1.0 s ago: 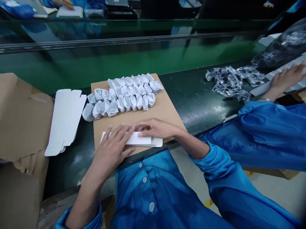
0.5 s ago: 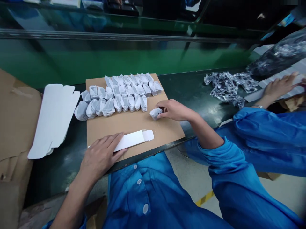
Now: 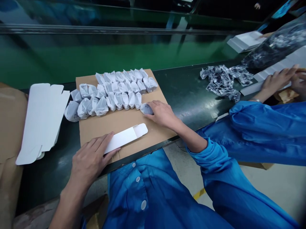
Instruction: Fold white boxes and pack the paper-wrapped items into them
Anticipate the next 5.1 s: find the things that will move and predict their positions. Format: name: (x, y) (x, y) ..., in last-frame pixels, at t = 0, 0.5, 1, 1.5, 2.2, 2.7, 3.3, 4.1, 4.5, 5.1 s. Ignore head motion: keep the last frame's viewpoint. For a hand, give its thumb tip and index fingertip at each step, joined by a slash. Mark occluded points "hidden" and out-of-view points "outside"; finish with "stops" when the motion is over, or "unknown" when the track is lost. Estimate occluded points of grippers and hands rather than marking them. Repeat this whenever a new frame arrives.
white cardboard box: (115, 141) (111, 142) (111, 141) (114, 146) (183, 108) (183, 108) (183, 108) hidden hidden hidden
white cardboard box: (36, 123) (36, 123) (36, 123) (36, 123) (31, 113) (114, 147) (123, 159) (124, 130) (108, 172) (110, 172)
paper-wrapped item: (146, 109) (150, 120) (140, 120) (134, 133) hidden hidden hidden hidden hidden hidden
left hand: (116, 147)/(113, 132) (113, 147)/(109, 132) (112, 148)/(106, 132) (113, 152)/(109, 136) (37, 127)/(40, 122) (92, 163)/(58, 145) (103, 168)/(106, 156) (98, 167)/(76, 137) (120, 154)/(107, 138) (126, 157)/(100, 142)
right hand: (146, 116)/(148, 107) (156, 117)/(146, 115) (144, 125)/(141, 113) (141, 136)/(134, 131) (179, 85)/(180, 82) (122, 141)/(119, 139) (134, 169)/(121, 143) (132, 140)/(131, 124) (116, 161)/(107, 144) (109, 155)/(111, 145)

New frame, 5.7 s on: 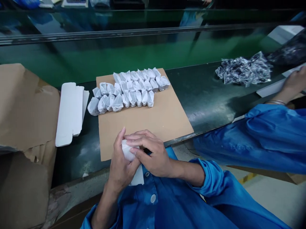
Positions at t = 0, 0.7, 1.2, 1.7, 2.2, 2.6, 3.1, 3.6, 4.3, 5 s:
white cardboard box: (133, 160) (119, 141) (121, 143) (129, 150) (128, 141) (199, 109) (199, 109) (199, 109) hidden hidden
white cardboard box: (69, 113) (69, 113) (69, 113) (69, 113) (69, 113) (65, 108) (128, 128) (138, 144) (123, 131) (126, 159)
paper-wrapped item: (151, 99) (161, 106) (158, 110) (153, 138) hidden hidden hidden hidden hidden hidden
left hand: (141, 151)/(124, 129) (115, 138)/(96, 121) (123, 147)/(121, 133) (130, 153)/(126, 140) (137, 146)/(131, 132) (77, 122)/(70, 114) (129, 161)/(103, 140) (120, 150)/(120, 143) (128, 154)/(97, 128) (135, 148)/(126, 132)
right hand: (131, 149)/(124, 146) (163, 105)/(165, 106) (156, 118)/(160, 110) (160, 136)/(155, 135) (150, 138)/(141, 120) (199, 81)/(197, 78) (132, 134)/(132, 130) (144, 153)/(134, 135) (141, 135)/(140, 120) (133, 143)/(127, 134)

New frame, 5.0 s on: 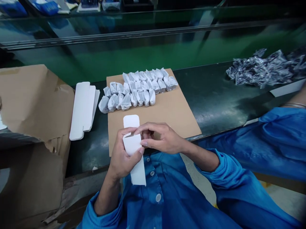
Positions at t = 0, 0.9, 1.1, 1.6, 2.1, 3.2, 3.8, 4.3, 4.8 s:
white cardboard box: (135, 155) (138, 150) (138, 150) (136, 149) (139, 135) (129, 135) (125, 136) (131, 140) (130, 141)
paper-wrapped item: (152, 97) (152, 97) (152, 97) (152, 97) (157, 99) (165, 101) (168, 100) (155, 133) (154, 130)
left hand: (142, 145)/(134, 129) (143, 145)/(127, 126) (144, 146)/(129, 128) (130, 137)/(118, 131) (133, 136)/(123, 119) (127, 143)/(126, 129) (126, 143)/(121, 128) (126, 146)/(126, 133) (130, 146)/(123, 137)
right hand: (142, 140)/(136, 131) (140, 131)/(139, 128) (143, 132)/(139, 132) (147, 131)/(141, 119) (164, 102)/(155, 95) (163, 106)/(164, 93) (168, 103)/(168, 95) (159, 137)/(151, 130) (164, 131)/(151, 124)

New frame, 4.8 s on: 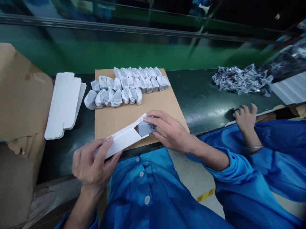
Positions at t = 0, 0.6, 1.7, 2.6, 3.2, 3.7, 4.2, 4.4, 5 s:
white cardboard box: (120, 141) (117, 145) (111, 147) (119, 139) (118, 138) (118, 145) (150, 127) (191, 111) (195, 109)
white cardboard box: (62, 104) (62, 104) (62, 104) (62, 104) (62, 104) (62, 104) (62, 104) (62, 104) (70, 101)
paper-wrapped item: (146, 128) hidden (135, 135) (136, 133) (138, 133) hidden hidden hidden hidden
left hand: (119, 146)/(112, 136) (139, 140)/(134, 137) (129, 135)/(130, 128) (136, 138)/(130, 130) (135, 138)/(132, 126) (136, 144)/(132, 123) (140, 136)/(130, 112) (84, 113)/(69, 99) (59, 111)/(58, 106)
right hand: (156, 130)/(143, 123) (151, 148)/(143, 140) (138, 130)/(138, 126) (137, 132)/(136, 129) (136, 129)/(133, 129) (141, 147)/(128, 130) (165, 121)/(166, 123) (200, 92)/(201, 96) (102, 138)/(97, 130)

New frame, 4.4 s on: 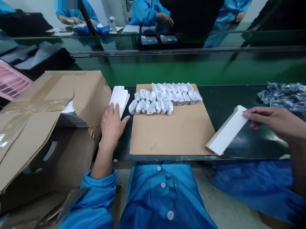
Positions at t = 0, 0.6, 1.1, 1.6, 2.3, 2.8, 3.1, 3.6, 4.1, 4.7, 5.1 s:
white cardboard box: (228, 131) (236, 129) (236, 129) (236, 129) (236, 129) (236, 129) hidden hidden hidden hidden hidden
white cardboard box: (118, 103) (123, 107) (173, 149) (175, 149) (162, 140) (163, 156) (168, 157) (169, 156) (157, 139) stops
paper-wrapped item: (170, 107) (170, 107) (170, 107) (170, 107) (170, 107) (170, 107) (170, 107) (170, 107) (170, 107) (174, 107) (180, 119)
left hand: (129, 116)/(122, 106) (116, 113)/(115, 110) (155, 149)/(144, 131) (156, 152)/(155, 143) (170, 145)/(147, 124) (166, 152)/(162, 142) (167, 151)/(164, 138) (168, 153)/(160, 129) (145, 127)/(136, 121) (157, 146)/(157, 135) (154, 147)/(156, 134)
right hand: (242, 112)/(242, 116) (140, 139)/(137, 132) (177, 158)/(174, 152) (176, 158)/(169, 139) (166, 156)/(165, 137) (183, 124)/(176, 127) (166, 140)/(165, 136) (167, 148)/(160, 142) (167, 154)/(165, 132) (175, 112)/(176, 111) (183, 124)/(182, 114)

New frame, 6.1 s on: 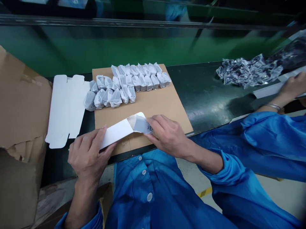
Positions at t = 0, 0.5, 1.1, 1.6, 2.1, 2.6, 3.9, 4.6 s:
white cardboard box: (112, 135) (115, 142) (152, 120) (188, 105) (188, 105) (188, 105) hidden hidden
white cardboard box: (64, 110) (64, 110) (64, 110) (54, 97) (128, 118) (134, 141) (127, 153) (130, 155)
left hand: (116, 140)/(108, 125) (119, 143)/(113, 129) (125, 135)/(109, 116) (51, 115)/(47, 108) (130, 157)/(104, 135) (113, 145)/(116, 137) (134, 140)/(118, 123) (139, 143)/(124, 130)
right hand: (148, 131)/(147, 121) (147, 131)/(140, 123) (170, 108)/(166, 100) (158, 108)/(155, 102) (127, 135)/(126, 132) (140, 149)/(129, 129) (133, 150)/(126, 131) (126, 136)/(126, 132)

